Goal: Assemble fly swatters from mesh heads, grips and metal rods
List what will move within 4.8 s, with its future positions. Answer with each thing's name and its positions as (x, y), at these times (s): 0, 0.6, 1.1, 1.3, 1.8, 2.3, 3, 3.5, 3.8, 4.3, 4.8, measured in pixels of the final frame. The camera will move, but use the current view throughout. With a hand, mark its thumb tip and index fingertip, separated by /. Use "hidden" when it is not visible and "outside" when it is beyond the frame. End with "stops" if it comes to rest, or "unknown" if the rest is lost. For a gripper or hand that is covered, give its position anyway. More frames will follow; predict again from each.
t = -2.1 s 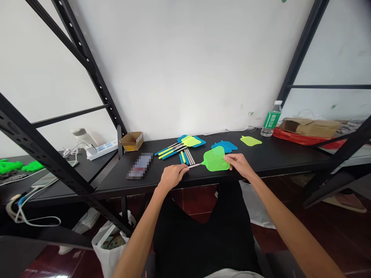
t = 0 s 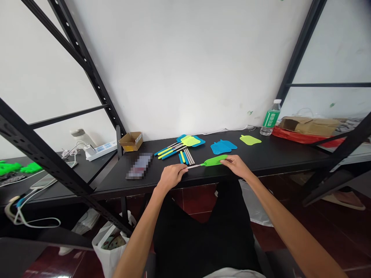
green fly swatter: (208, 163) (210, 159) (210, 159) (210, 159) (210, 160) (209, 160) (199, 146) (186, 140) stops
left hand: (187, 169)/(188, 169) (189, 169)/(189, 166) (187, 167)/(188, 166) (187, 167)/(187, 166) (188, 168)/(189, 166) (188, 168)/(188, 168) (180, 160)/(180, 157) (171, 147)/(170, 146) (172, 149)/(171, 149) (184, 164)/(181, 156) (181, 167)/(181, 160)
right hand: (221, 161)/(220, 165) (223, 155)/(222, 157) (224, 156)/(228, 161) (224, 156)/(229, 161) (223, 157)/(222, 160) unknown

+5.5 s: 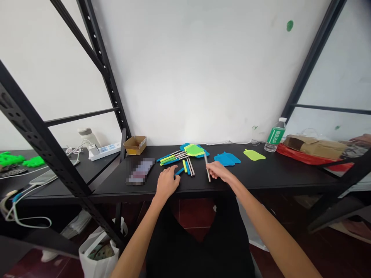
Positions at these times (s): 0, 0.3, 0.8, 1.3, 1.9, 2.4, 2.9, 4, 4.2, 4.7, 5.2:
blue plastic grip: (180, 171) (181, 172) (191, 176) (192, 177) (191, 174) (190, 174) (188, 171) (181, 169) stops
metal rod: (207, 167) (224, 163) (222, 169) (220, 170) (217, 167) (216, 168) (214, 166) (210, 167) (210, 169) (209, 166) (208, 165)
left hand: (175, 175)/(177, 167) (175, 173)/(181, 172) (186, 179)/(191, 177) (189, 175)/(190, 180) (190, 176)/(189, 175) (190, 175)/(190, 176) (186, 170)/(187, 175) (179, 166)/(178, 175) (179, 166)/(178, 176) (177, 165)/(178, 172) (177, 165)/(178, 172)
right hand: (206, 167)/(210, 171) (221, 164)/(218, 164) (223, 165)/(223, 167) (222, 166)/(221, 169) (228, 163)/(222, 166) (226, 163)/(220, 166) (225, 163)/(223, 164) (222, 166)/(223, 171) (221, 166)/(224, 175) (222, 166)/(219, 164) (221, 166)/(219, 166)

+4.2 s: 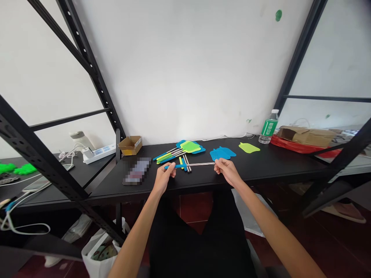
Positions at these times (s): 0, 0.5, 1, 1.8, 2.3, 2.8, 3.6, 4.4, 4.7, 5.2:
right hand: (216, 160)/(219, 168) (216, 161)/(214, 159) (216, 160)/(215, 161) (215, 162)/(214, 161) (215, 161)/(214, 163) (214, 163)/(214, 161) (214, 161)/(215, 166) (215, 161)/(213, 165) (214, 163)/(214, 163) (214, 162)/(215, 168)

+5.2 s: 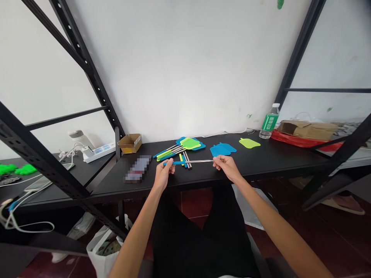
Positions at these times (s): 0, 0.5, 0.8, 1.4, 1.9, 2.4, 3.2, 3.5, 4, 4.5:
right hand: (214, 158)/(215, 164) (213, 161)/(213, 160) (213, 160)/(213, 163) (212, 162)/(212, 161) (212, 161)/(212, 163) (212, 162)/(212, 164) stops

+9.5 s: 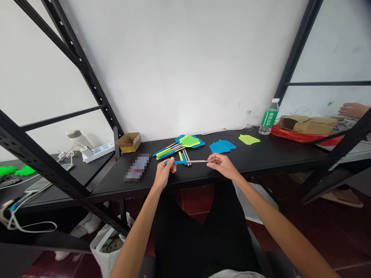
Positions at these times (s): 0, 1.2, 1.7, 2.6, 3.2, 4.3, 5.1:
blue mesh swatter head: (219, 148) (219, 148) (219, 148) (219, 148) (219, 148) (208, 163) (209, 170)
left hand: (173, 158)/(176, 166) (174, 158)/(176, 167) (174, 158)/(177, 168) (179, 163)/(179, 169) (182, 166)/(181, 166) (177, 161)/(177, 164) (176, 160)/(176, 164)
right hand: (208, 164)/(208, 162) (208, 164)/(209, 167) (208, 164)/(209, 168) (210, 161)/(214, 171) (211, 159)/(217, 171) (207, 168)/(207, 160) (212, 174)/(210, 175)

